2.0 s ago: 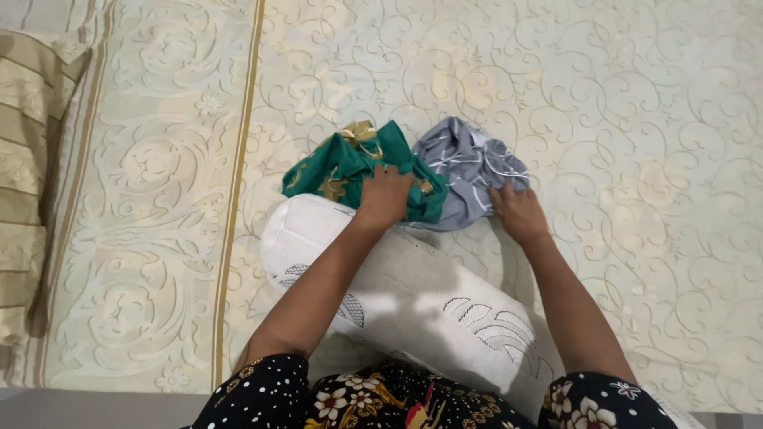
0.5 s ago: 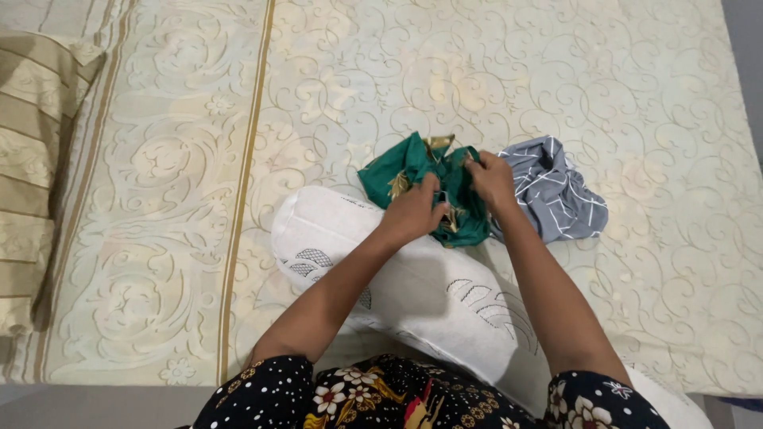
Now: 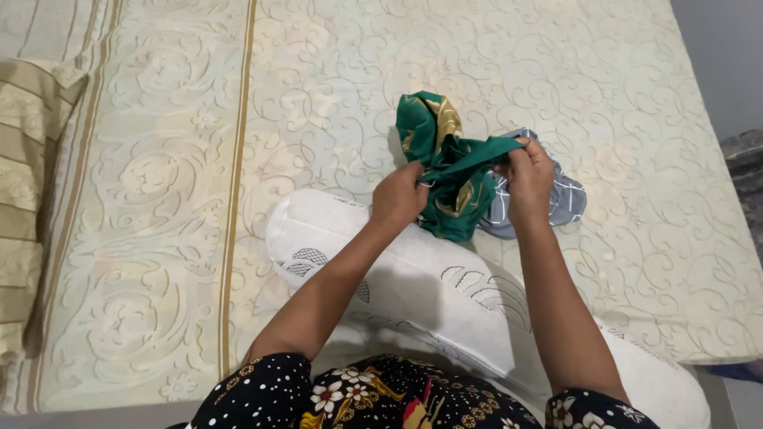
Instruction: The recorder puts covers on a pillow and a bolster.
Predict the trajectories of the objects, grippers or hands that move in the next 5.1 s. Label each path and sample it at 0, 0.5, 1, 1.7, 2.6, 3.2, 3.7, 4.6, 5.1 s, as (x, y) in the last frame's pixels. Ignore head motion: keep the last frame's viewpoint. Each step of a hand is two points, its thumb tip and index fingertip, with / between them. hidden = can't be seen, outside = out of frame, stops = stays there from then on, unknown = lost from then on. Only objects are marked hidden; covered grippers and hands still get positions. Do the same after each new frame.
green cover with gold flowers: (446, 167) (415, 170) (393, 171) (359, 168) (184, 163) (225, 179) (234, 185) (238, 198) (245, 199)
white bolster: (483, 312) (483, 312) (483, 312) (483, 312) (483, 312) (483, 312) (483, 312) (426, 303) (447, 301)
left hand: (424, 183)/(421, 173) (403, 185)/(398, 154) (382, 192)/(388, 173) (283, 149)/(288, 140) (79, 192)/(76, 187) (218, 248)/(202, 227) (251, 262)/(235, 245) (267, 284)/(248, 251) (278, 278)/(248, 259)
right hand: (512, 147)/(505, 148) (473, 173)/(473, 160) (438, 199)/(436, 179) (433, 178)/(428, 166) (271, 163)/(257, 134) (325, 177)/(311, 162) (334, 177)/(327, 171) (336, 216)/(336, 192) (333, 293)/(321, 234)

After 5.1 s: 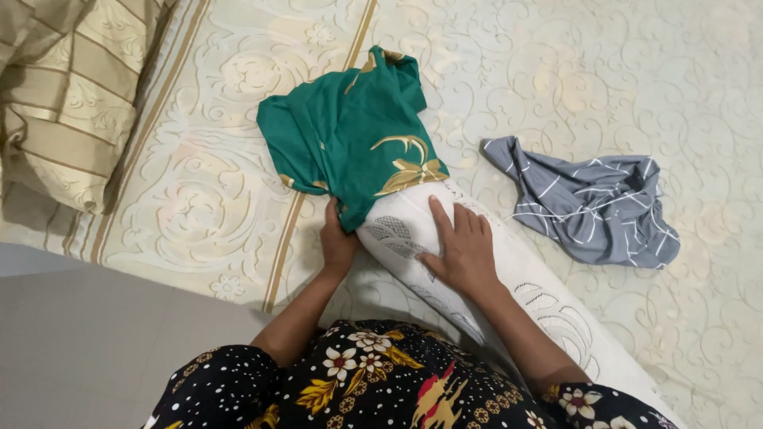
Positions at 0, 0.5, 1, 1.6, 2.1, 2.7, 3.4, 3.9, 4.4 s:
green cover with gold flowers: (352, 133) (348, 137) (351, 129) (351, 134) (359, 125) (346, 114) stops
white bolster: (519, 304) (519, 305) (507, 294) (497, 300) (503, 287) (488, 296) (457, 299) (464, 275) (464, 275)
left hand: (355, 222)/(335, 194) (348, 236)/(331, 206) (398, 235)/(368, 193) (404, 251)/(367, 216) (418, 215)/(401, 186) (352, 172)/(338, 151) (390, 146)/(387, 141) (391, 146)/(389, 135) (393, 143)/(390, 130)
right hand: (420, 259)/(435, 199) (423, 251)/(449, 190) (464, 214)/(482, 179) (482, 227)/(489, 227) (529, 215)/(533, 222) (426, 285)/(422, 268) (397, 153)/(416, 129) (419, 129)/(415, 112) (432, 134)/(424, 130)

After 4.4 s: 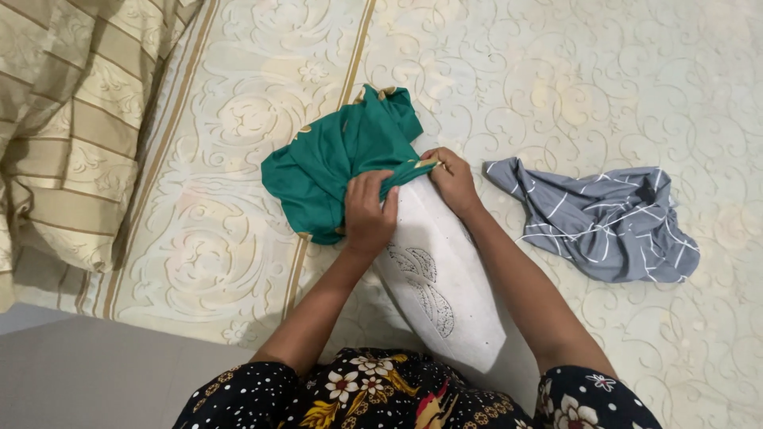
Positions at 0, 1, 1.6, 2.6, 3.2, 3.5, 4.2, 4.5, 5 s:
green cover with gold flowers: (341, 157) (357, 159) (354, 161) (359, 159) (382, 166) (380, 166) (380, 176) (381, 172) (384, 183)
left hand: (394, 188)/(391, 175) (367, 218)/(364, 203) (368, 212)/(365, 201) (368, 213)/(362, 203) (393, 260)/(397, 250) (375, 243)/(369, 229) (381, 281)/(380, 273) (381, 267)/(373, 251) (409, 285)/(405, 281)
right hand: (433, 169)/(425, 166) (446, 176)/(438, 167) (444, 180)/(445, 178) (449, 190)/(444, 185) (487, 235)/(481, 231) (476, 212)/(471, 205) (475, 236)/(471, 239) (476, 224)/(472, 210) (482, 252)/(484, 250)

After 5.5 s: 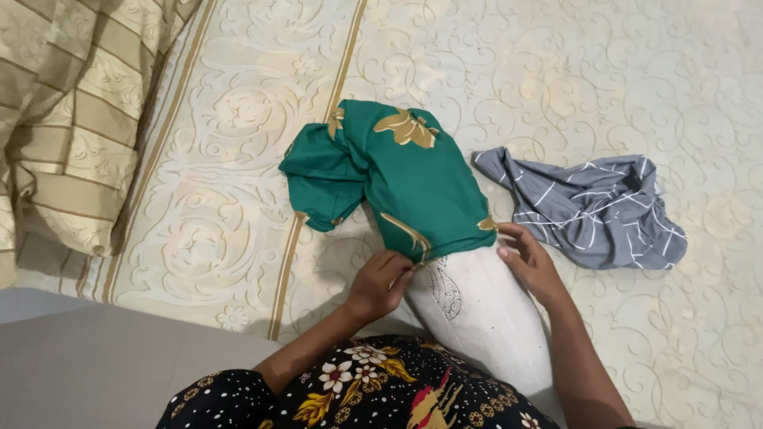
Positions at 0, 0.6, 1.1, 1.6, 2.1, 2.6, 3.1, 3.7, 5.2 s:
green cover with gold flowers: (393, 176) (389, 169) (387, 170) (378, 173) (375, 172) (364, 180) (361, 179) (357, 167) (357, 167)
white bolster: (501, 334) (503, 335) (511, 351) (510, 365) (509, 376) (519, 366) (525, 360) (510, 361) (532, 305)
left hand: (410, 275)/(409, 268) (435, 278)/(427, 235) (461, 264)/(464, 227) (474, 262)/(486, 232) (495, 282)/(493, 266) (482, 281)/(478, 279) (498, 275)/(495, 270) (530, 321)/(520, 300) (470, 259)/(469, 255)
right hand: (501, 251)/(499, 230) (513, 295)/(499, 297) (501, 296)/(492, 298) (514, 303)/(510, 293) (529, 346)/(522, 343) (537, 325)/(535, 333) (546, 318)/(541, 325) (562, 340)/(540, 333) (551, 269)/(558, 277)

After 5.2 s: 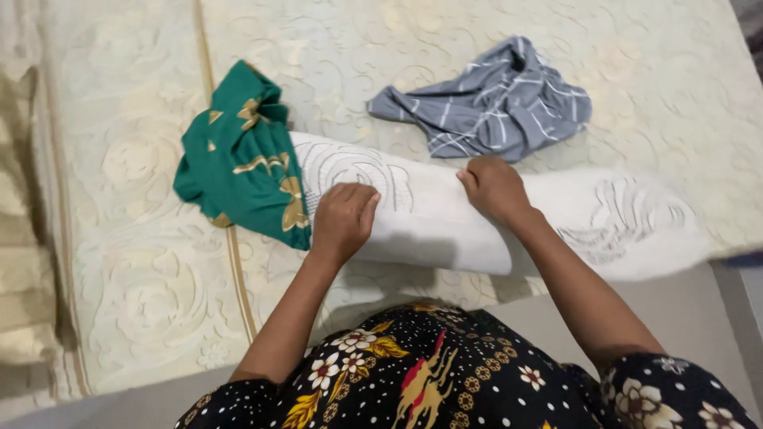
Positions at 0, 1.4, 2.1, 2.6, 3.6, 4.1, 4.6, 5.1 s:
green cover with gold flowers: (244, 157) (236, 161) (267, 186) (266, 170) (267, 161) (268, 167) (269, 155) (270, 157)
white bolster: (465, 214) (478, 221) (478, 221) (478, 221) (478, 221) (483, 218) (481, 207) (483, 200)
left hand: (374, 198)/(372, 195) (307, 145)/(300, 141) (229, 110)/(225, 109) (218, 145)/(189, 130) (355, 212)/(349, 207) (320, 253)/(300, 250) (327, 245)/(324, 239) (352, 237)/(345, 229)
right hand: (461, 174)/(471, 179) (319, 171)/(313, 136) (316, 151)/(309, 147) (343, 151)/(340, 155) (368, 158)/(360, 152) (365, 223)/(351, 187) (361, 223)/(352, 177) (367, 211)/(356, 160)

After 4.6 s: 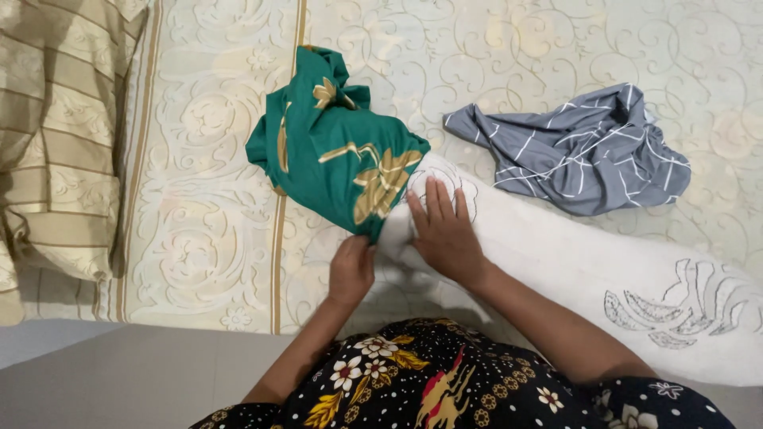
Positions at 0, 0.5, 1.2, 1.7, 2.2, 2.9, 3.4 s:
green cover with gold flowers: (336, 145) (337, 150) (331, 154) (361, 157) (359, 158) (300, 243) (283, 194)
white bolster: (536, 256) (542, 251) (539, 252) (539, 252) (548, 243) (512, 293) (493, 243)
left hand: (369, 250)/(368, 243) (396, 248)/(391, 239) (368, 242)/(362, 233) (409, 260)/(406, 252) (417, 253)/(414, 251) (404, 265)/(400, 269) (328, 222)/(319, 204)
right hand: (409, 238)/(414, 192) (418, 228)/(423, 177) (417, 159)/(408, 149) (479, 159)/(478, 151) (507, 275)/(523, 226) (500, 251)/(503, 237) (459, 217)/(454, 193)

